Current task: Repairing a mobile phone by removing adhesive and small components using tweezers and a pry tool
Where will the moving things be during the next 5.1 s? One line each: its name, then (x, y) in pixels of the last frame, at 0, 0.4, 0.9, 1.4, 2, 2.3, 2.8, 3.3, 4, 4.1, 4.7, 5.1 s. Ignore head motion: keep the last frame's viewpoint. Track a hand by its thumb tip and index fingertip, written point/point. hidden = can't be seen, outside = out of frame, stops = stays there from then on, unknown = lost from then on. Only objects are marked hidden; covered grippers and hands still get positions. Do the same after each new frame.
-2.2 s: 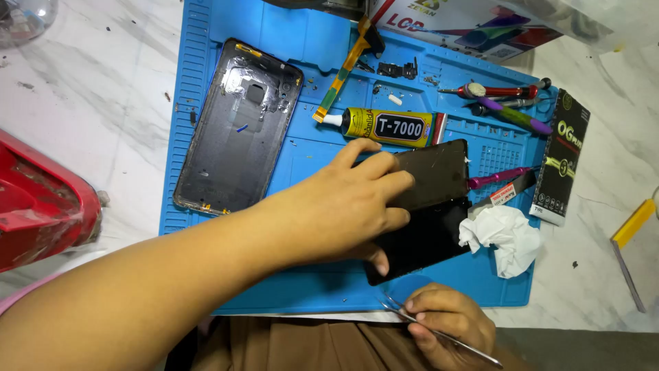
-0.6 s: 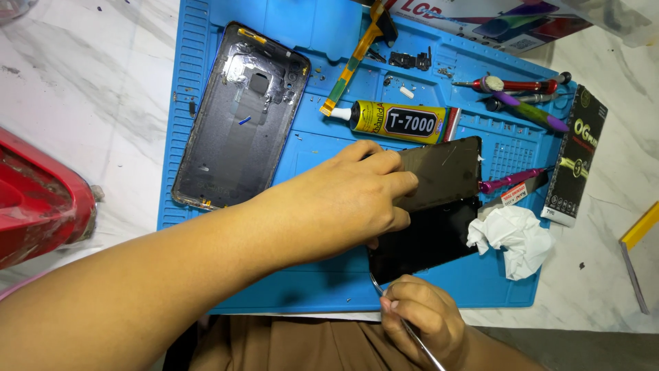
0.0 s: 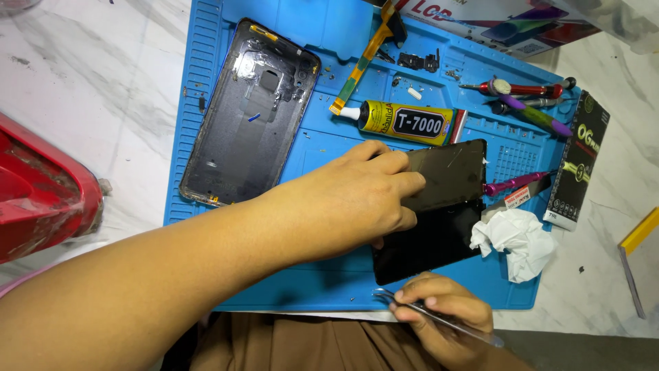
curved metal tweezers: (438, 318) (410, 331) (403, 328) (395, 329) (403, 329) (402, 329) (399, 331) (408, 332) (404, 332) (403, 331) (420, 328) (409, 331)
right hand: (398, 315)/(432, 305) (394, 312)/(399, 313) (385, 308)/(395, 310) (379, 301)/(390, 314) (384, 305)/(395, 308) (383, 306)/(394, 307) (383, 296)/(389, 299) (385, 303)/(397, 303) (381, 303)/(389, 298) (379, 299)/(389, 297) (396, 288)/(403, 287) (382, 307)/(395, 298)

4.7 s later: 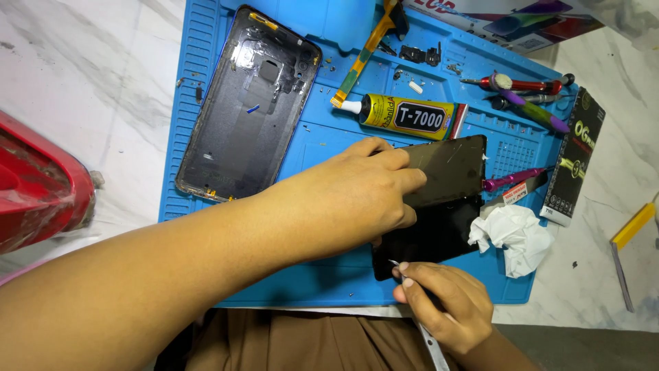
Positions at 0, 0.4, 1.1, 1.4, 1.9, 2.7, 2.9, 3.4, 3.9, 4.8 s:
curved metal tweezers: (421, 324) (410, 326) (400, 327) (417, 323) (416, 321) (428, 317) (429, 313) (424, 316) stops
left hand: (389, 222)/(388, 229) (390, 227)/(389, 231) (390, 228)/(390, 229) (392, 226)/(391, 235) (395, 261)/(383, 257) (383, 221)/(384, 228) (384, 209)/(379, 222) (381, 201)/(380, 212) (381, 200)/(375, 208) (376, 204)/(370, 209)
right hand: (397, 283)/(404, 283) (383, 303)/(397, 293) (378, 285)/(391, 293) (392, 283)/(402, 284) (390, 286)/(404, 287) (384, 312)/(395, 293) (383, 311)/(399, 300) (380, 307)/(390, 295) (376, 298)/(391, 293) (380, 304)/(391, 292)

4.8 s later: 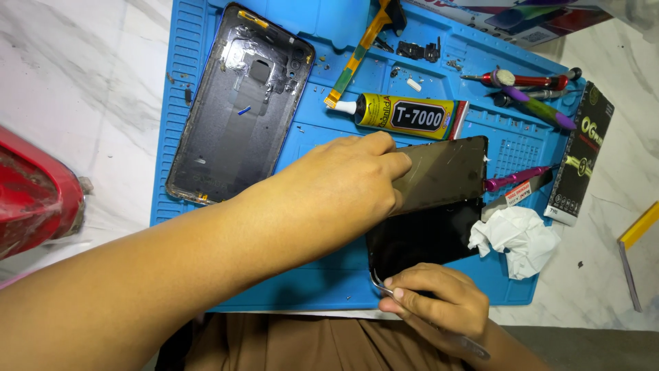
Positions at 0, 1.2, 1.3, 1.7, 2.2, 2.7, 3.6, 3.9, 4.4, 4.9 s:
curved metal tweezers: (425, 322) (422, 315) (419, 315) (429, 303) (423, 311) (449, 306) (449, 314) stops
left hand: (377, 203)/(371, 209) (381, 206)/(375, 209) (381, 206)/(374, 209) (376, 202)/(375, 208) (372, 203)/(374, 208) (378, 199)/(378, 206) (399, 172)/(384, 183) (382, 133)/(374, 145) (385, 208)/(373, 223) (389, 221)/(385, 232)
right hand: (381, 305)/(393, 294) (382, 295)/(391, 291) (380, 295)/(387, 290) (394, 290)/(421, 295) (384, 296)/(404, 292) (408, 297)/(433, 298) (421, 309)/(460, 318) (426, 302)/(461, 318) (426, 300)/(458, 315) (424, 298)/(454, 312)

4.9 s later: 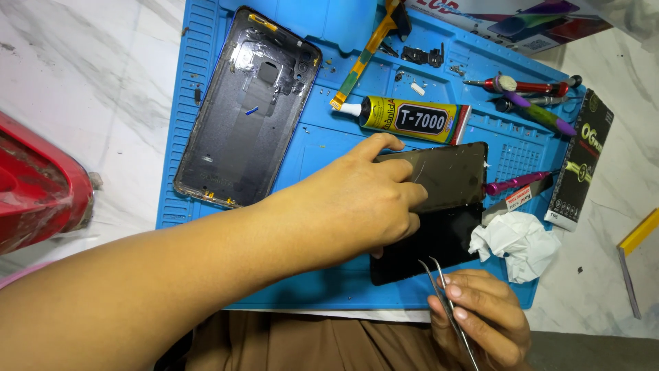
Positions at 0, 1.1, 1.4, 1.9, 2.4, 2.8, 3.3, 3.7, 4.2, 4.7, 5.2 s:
curved metal tweezers: (451, 312) (424, 338) (421, 337) (425, 332) (405, 326) (399, 327) (457, 318) (621, 345) outside (642, 264) (642, 264)
black phone screen assembly: (430, 210) (431, 211) (433, 210) (432, 210) (431, 209) (431, 210) (436, 208) (492, 189) (623, 203) (556, 192) (622, 234)
flat metal pry tool with red label: (518, 198) (518, 198) (518, 198) (518, 198) (518, 198) (518, 198) (518, 198) (518, 198) (518, 198) (531, 173) (603, 157)
left hand: (395, 223)/(391, 233) (371, 243)/(393, 231) (369, 246)/(393, 232) (374, 242)/(385, 234) (381, 237)/(386, 232) (379, 238)/(388, 231) (401, 232)/(387, 239) (449, 234)/(414, 244) (529, 267)/(526, 242) (485, 209)/(450, 222) (541, 248)/(515, 263)
right hand: (429, 299)/(458, 313) (389, 335)/(411, 322) (392, 340)/(417, 329) (391, 333)/(415, 321) (383, 324)/(395, 311) (383, 317)/(390, 309) (432, 323)/(454, 324) (523, 304)/(548, 299) (572, 226)/(600, 202) (568, 188)/(564, 163) (650, 161)/(648, 153)

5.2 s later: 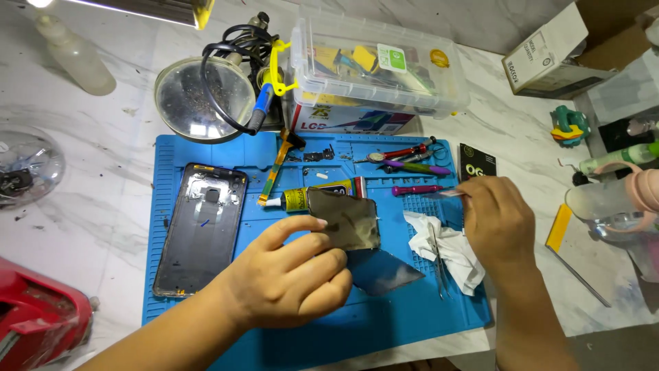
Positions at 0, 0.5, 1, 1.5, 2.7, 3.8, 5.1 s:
black phone screen assembly: (355, 245) (362, 263) (360, 262) (362, 259) (370, 256) (345, 218) (361, 283)
flat metal pry tool with red label: (451, 193) (487, 347) (466, 361) (463, 363) (502, 282) (480, 271) (506, 310)
left hand: (342, 266)/(336, 280) (363, 338)/(359, 327) (363, 338)/(360, 326) (363, 333)/(357, 324) (364, 326)/(364, 317) (300, 209)/(303, 203) (363, 294)/(361, 267)
right hand: (471, 189)/(463, 185) (443, 344)/(439, 337) (413, 347)/(414, 343) (414, 352)/(412, 344) (472, 288)/(621, 267) (478, 279)/(476, 275) (474, 310)/(458, 299)

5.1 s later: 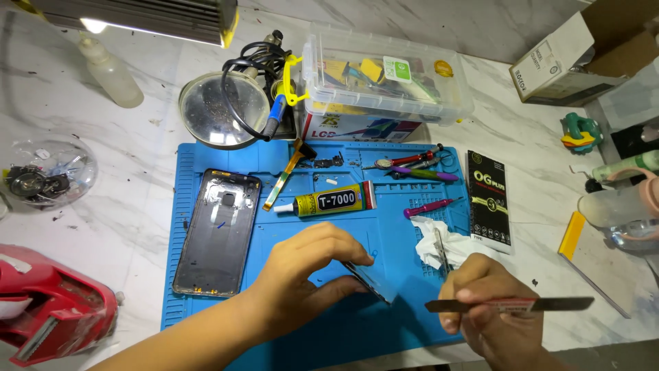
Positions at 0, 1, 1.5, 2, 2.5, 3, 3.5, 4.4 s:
black phone screen assembly: (367, 277) (350, 288) (358, 293) (360, 292) (362, 295) (367, 295) (371, 292) (365, 274)
flat metal pry tool with red label: (510, 305) (422, 336) (371, 336) (381, 336) (373, 338) (367, 343) (380, 347) (371, 334)
left hand: (369, 288)/(367, 262) (360, 306)/(353, 284) (358, 307)/(356, 288) (356, 310)/(353, 290) (362, 312)/(354, 296) (365, 308)/(355, 301) (359, 311)/(359, 303) (360, 290)/(353, 293)
right hand: (476, 303)/(461, 293) (393, 325)/(399, 322) (368, 345)/(377, 352) (395, 349)/(397, 341) (387, 352)/(384, 349) (365, 347)/(376, 343) (394, 357)/(394, 348) (372, 348)/(378, 341)

